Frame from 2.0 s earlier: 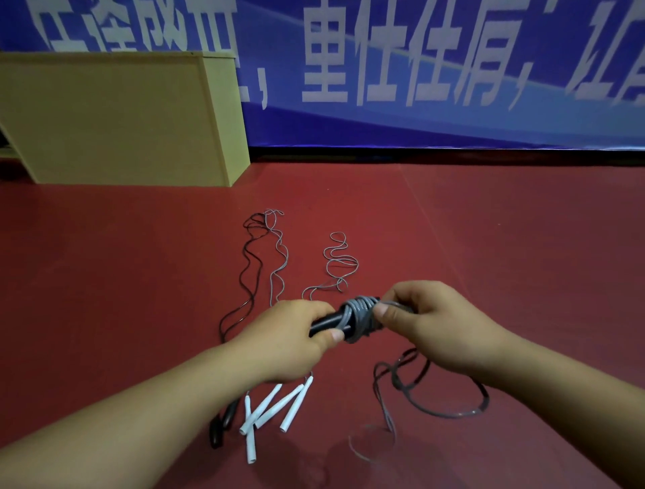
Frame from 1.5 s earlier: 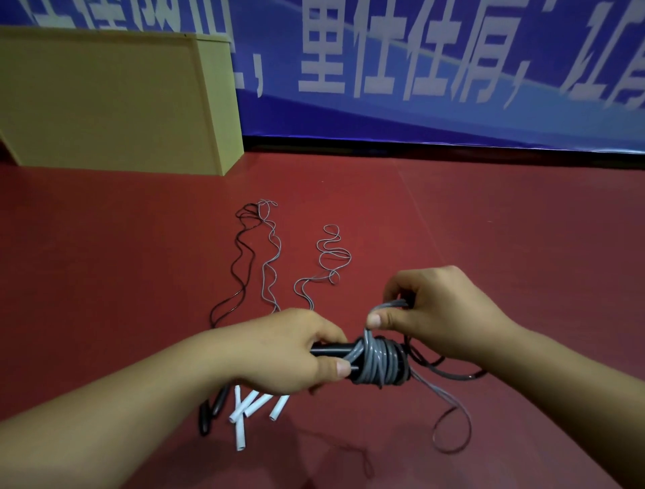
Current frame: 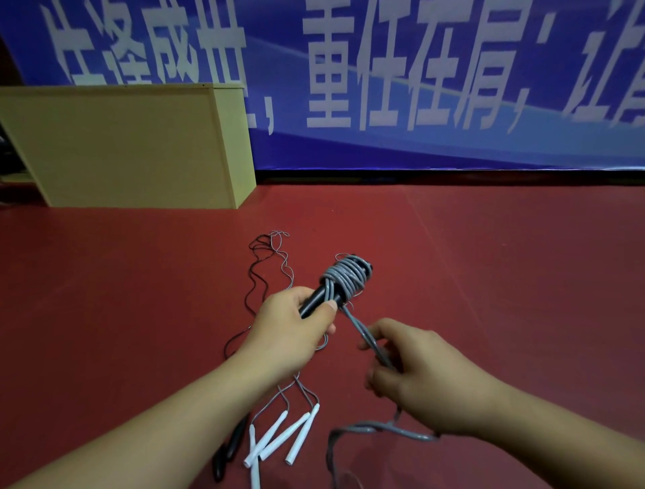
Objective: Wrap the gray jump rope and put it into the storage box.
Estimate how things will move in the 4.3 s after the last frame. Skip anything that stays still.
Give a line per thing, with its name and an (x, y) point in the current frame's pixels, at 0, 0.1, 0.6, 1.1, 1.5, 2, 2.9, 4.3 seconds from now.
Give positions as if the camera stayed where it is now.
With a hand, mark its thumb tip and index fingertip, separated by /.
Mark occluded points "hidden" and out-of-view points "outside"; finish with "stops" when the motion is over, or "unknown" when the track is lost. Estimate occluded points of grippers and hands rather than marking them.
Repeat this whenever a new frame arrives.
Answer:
gray jump rope with black handles: (338, 284) (328, 282) (324, 283) (354, 333) (405, 379) (431, 360) (336, 285) (416, 395)
left hand: (328, 301)/(331, 311) (319, 298)/(319, 306) (314, 300)/(311, 307) (342, 346)/(339, 345) (381, 392)/(358, 394) (398, 379)/(406, 384) (334, 301)/(331, 325) (393, 402)/(377, 401)
right hand: (371, 370)/(366, 351) (371, 369)/(364, 360) (367, 348)/(353, 330) (373, 339)/(359, 339) (390, 324)/(395, 321) (404, 333)/(403, 331) (374, 346)/(392, 357) (392, 349)/(418, 330)

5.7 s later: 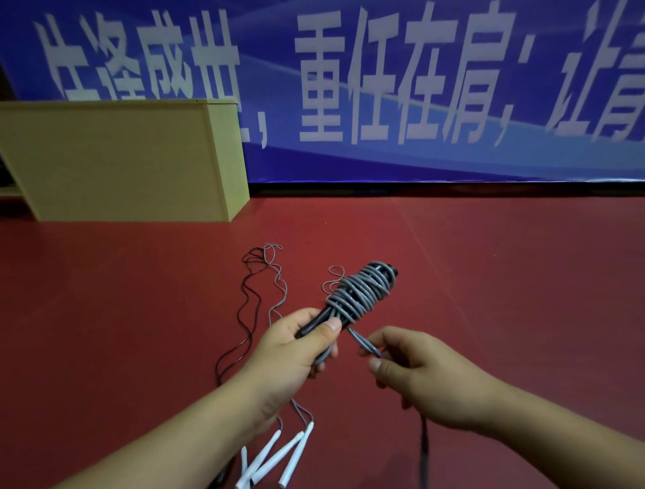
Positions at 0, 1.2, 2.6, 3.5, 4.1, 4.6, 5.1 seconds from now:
gray jump rope with black handles: (353, 299) (331, 318) (408, 425) (355, 306) (351, 339) (357, 343) (346, 360)
left hand: (336, 322)/(340, 333) (317, 330)/(305, 343) (377, 423)/(372, 419) (337, 324)/(340, 338) (335, 345)/(321, 364) (339, 348)/(317, 367) (329, 358)/(307, 367)
right hand: (366, 361)/(361, 359) (363, 365)/(382, 382) (384, 358)/(394, 357) (357, 367)/(351, 368) (355, 357)/(377, 376) (370, 360)/(406, 370) (369, 387)/(386, 405)

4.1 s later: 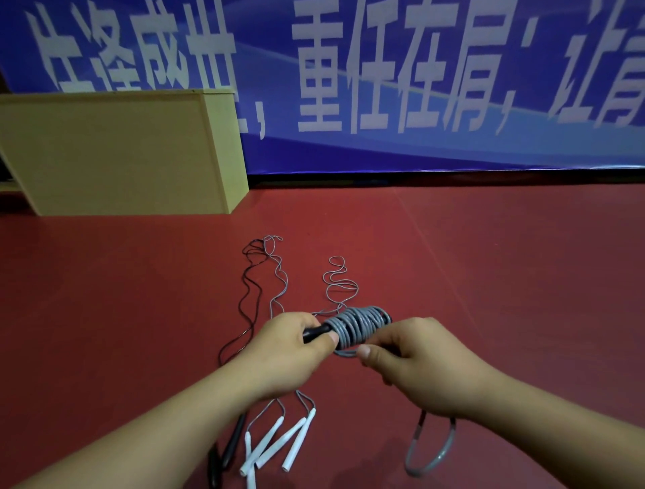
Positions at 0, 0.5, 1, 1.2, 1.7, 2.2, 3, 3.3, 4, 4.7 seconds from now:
gray jump rope with black handles: (351, 326) (357, 329) (346, 346) (343, 348) (371, 421) (423, 387) (369, 325) (362, 327) (354, 345) (404, 388)
left hand: (335, 332)/(321, 350) (339, 335)/(318, 353) (330, 344)/(308, 353) (327, 347)/(310, 352) (345, 399)/(340, 399) (367, 386)/(372, 375) (338, 319)/(337, 339) (335, 319)/(326, 342) (343, 344)/(333, 346) (362, 366)/(364, 361)
right hand: (355, 343)/(377, 360) (370, 345)/(405, 355) (369, 371)/(386, 388) (373, 365)/(394, 387) (371, 350)/(379, 355) (384, 345)/(390, 336) (357, 383)/(373, 387) (353, 372)/(389, 380) (362, 355)/(383, 345) (381, 335)/(389, 337)

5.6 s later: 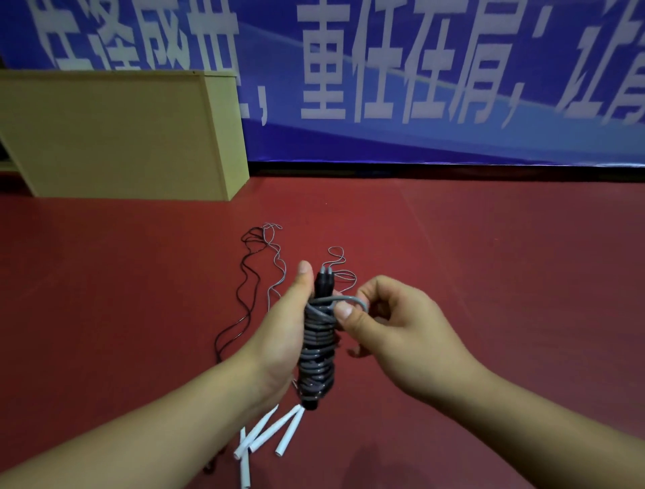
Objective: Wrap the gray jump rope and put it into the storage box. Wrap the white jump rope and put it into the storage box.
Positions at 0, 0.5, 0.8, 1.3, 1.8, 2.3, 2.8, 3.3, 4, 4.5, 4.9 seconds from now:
gray jump rope with black handles: (319, 346) (317, 361) (315, 360) (320, 375) (324, 374) (321, 387) (323, 387) (324, 374) (273, 362) (91, 436) outside
left hand: (310, 263)/(361, 308) (353, 279)/(366, 319) (341, 269)/(370, 312) (356, 303)/(368, 339) (353, 322)/(367, 328) (359, 333)/(369, 351) (360, 324)/(363, 344) (366, 312)/(347, 338) (332, 300)/(304, 322) (148, 369)/(136, 381) outside
right hand: (336, 302)/(357, 316) (352, 295)/(351, 303) (353, 281)/(352, 304) (361, 302)/(364, 290) (357, 312)/(355, 295) (359, 321)/(362, 321) (354, 308)/(366, 317) (378, 278)/(370, 315) (309, 260)/(307, 274) (144, 334)/(143, 343) outside

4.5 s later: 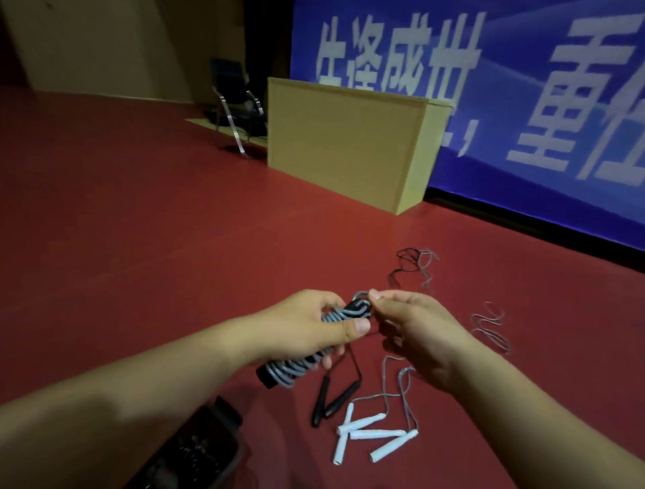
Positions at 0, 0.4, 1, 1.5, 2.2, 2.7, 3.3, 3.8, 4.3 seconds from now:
gray jump rope with black handles: (317, 345) (201, 441) outside hidden hidden hidden hidden hidden hidden
jump rope with white handles: (387, 440) (387, 440) (387, 440) (387, 440) (387, 440) (399, 436) (457, 390) (596, 406) (581, 384)
left hand: (369, 323)/(351, 326) (215, 386)/(212, 406) (150, 474)/(136, 484) (207, 424)/(197, 419) (374, 425)/(364, 418) (387, 449)/(383, 448) (452, 396)/(465, 407) outside/(630, 440) (548, 380)/(548, 377)
right hand: (365, 297)/(362, 303) (238, 393)/(235, 399) (200, 439)/(194, 444) (244, 420)/(239, 427) (412, 440)/(408, 450) (410, 445)/(406, 454) (514, 386)/(499, 389) outside outside/(643, 427)

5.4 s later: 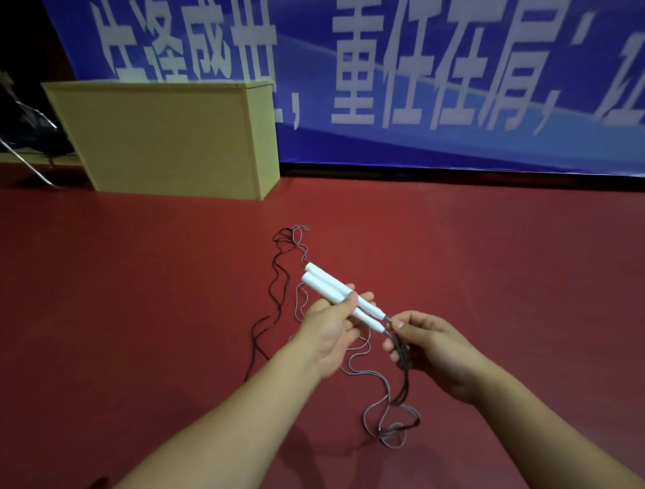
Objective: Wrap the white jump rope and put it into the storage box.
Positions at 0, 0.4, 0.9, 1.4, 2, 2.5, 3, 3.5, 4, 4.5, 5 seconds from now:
jump rope with white handles: (345, 299) (325, 284) (311, 280) (324, 294) (367, 338) (364, 333) (347, 325) (327, 326) (340, 343) (356, 335) (320, 295)
left hand: (356, 298)/(359, 292) (334, 276)/(337, 269) (320, 289)/(319, 286) (332, 299)/(328, 299) (383, 338)/(370, 348) (375, 340)/(365, 343) (347, 336)/(346, 339) (330, 336)/(331, 340) (343, 349)/(337, 361) (352, 346)/(344, 357) (323, 304)/(324, 314)
right hand: (391, 324)/(388, 329) (364, 318)/(360, 322) (390, 351)/(387, 349) (395, 332)/(423, 351) (387, 303)/(385, 320) (391, 292)/(390, 317) (397, 296)/(398, 308) (389, 309)/(412, 329) (391, 308)/(395, 322) (387, 311)/(396, 327) (368, 317)/(368, 319)

